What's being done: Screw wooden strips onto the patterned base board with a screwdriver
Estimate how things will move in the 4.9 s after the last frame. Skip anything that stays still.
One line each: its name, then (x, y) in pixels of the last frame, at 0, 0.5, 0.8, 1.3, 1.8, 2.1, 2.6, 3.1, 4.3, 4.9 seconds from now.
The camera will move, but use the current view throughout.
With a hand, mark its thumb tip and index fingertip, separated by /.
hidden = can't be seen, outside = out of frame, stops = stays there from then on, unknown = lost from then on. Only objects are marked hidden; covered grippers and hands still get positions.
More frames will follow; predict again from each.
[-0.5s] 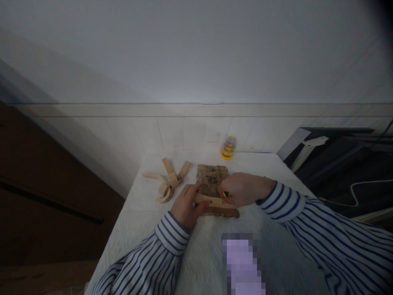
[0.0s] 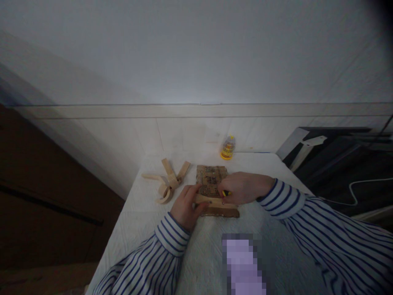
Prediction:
yellow and black screwdriver: (226, 193) (228, 177) (247, 163) (243, 178) (236, 185) (234, 183) (232, 184) (230, 184) (229, 190) (230, 189)
left hand: (205, 202)/(203, 186) (205, 203)/(204, 190) (206, 205)/(204, 194) (207, 207)/(204, 188) (214, 208)/(212, 201) (212, 207)/(207, 194) stops
right hand: (224, 201)/(225, 200) (224, 185)/(220, 183) (243, 168)/(232, 159) (240, 180)/(232, 169) (234, 184)/(227, 173) (233, 182)/(226, 172) (232, 185)/(224, 174) (230, 185)/(222, 175) (236, 192)/(219, 179) (233, 191)/(222, 181)

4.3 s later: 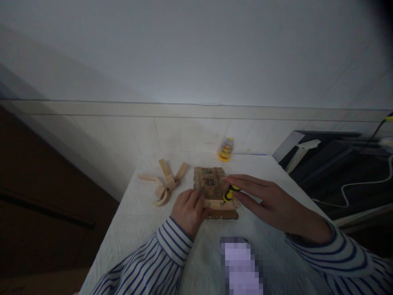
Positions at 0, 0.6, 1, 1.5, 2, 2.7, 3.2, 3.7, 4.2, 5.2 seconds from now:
left hand: (211, 207)/(206, 198) (211, 207)/(205, 198) (212, 208)/(206, 198) (211, 207)/(206, 197) (203, 206)/(194, 183) (201, 205)/(200, 196) (209, 209)/(209, 192) (209, 209)/(208, 195) (209, 207)/(208, 200) (209, 207)/(207, 200)
right hand: (239, 195)/(221, 181) (235, 194)/(224, 183) (231, 195)/(225, 187) (236, 196)/(225, 181) (238, 194)/(226, 180) (240, 196)/(233, 182) (237, 196)/(230, 185) (241, 197)/(228, 181) (240, 197)/(230, 184) (239, 199)/(227, 188)

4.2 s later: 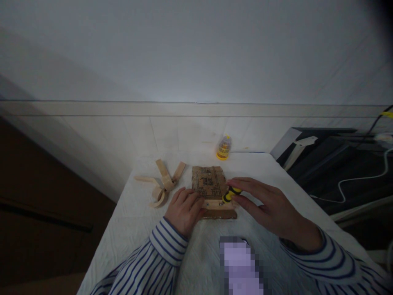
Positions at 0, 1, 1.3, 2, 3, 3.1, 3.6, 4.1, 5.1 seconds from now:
left hand: (207, 208)/(205, 201) (206, 208)/(204, 201) (206, 208)/(204, 201) (205, 210)/(205, 200) (198, 205)/(197, 189) (199, 206)/(198, 189) (199, 205)/(198, 190) (198, 206)/(197, 190) (199, 206)/(194, 196)

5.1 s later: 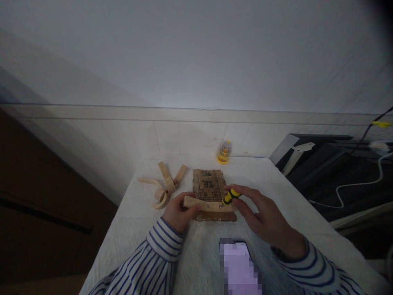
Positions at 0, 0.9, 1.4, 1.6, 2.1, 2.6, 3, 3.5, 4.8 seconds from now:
curved wooden strip with screws: (209, 206) (209, 206) (209, 206) (208, 206) (209, 205) (210, 205) (210, 206) (212, 206) (229, 210)
left hand: (200, 207)/(196, 197) (200, 206)/(199, 203) (199, 206)/(194, 199) (200, 205)/(194, 199) (200, 205)/(194, 200) (199, 208)/(199, 194) (200, 206)/(199, 195) (200, 207)/(202, 199) (232, 202)/(233, 200)
right hand: (235, 203)/(230, 188) (232, 200)/(231, 187) (235, 200)/(226, 184) (236, 199)/(228, 184) (236, 201)/(229, 187) (240, 198)/(231, 182) (237, 198)/(230, 185) (237, 200)/(231, 187) (241, 196)/(235, 187)

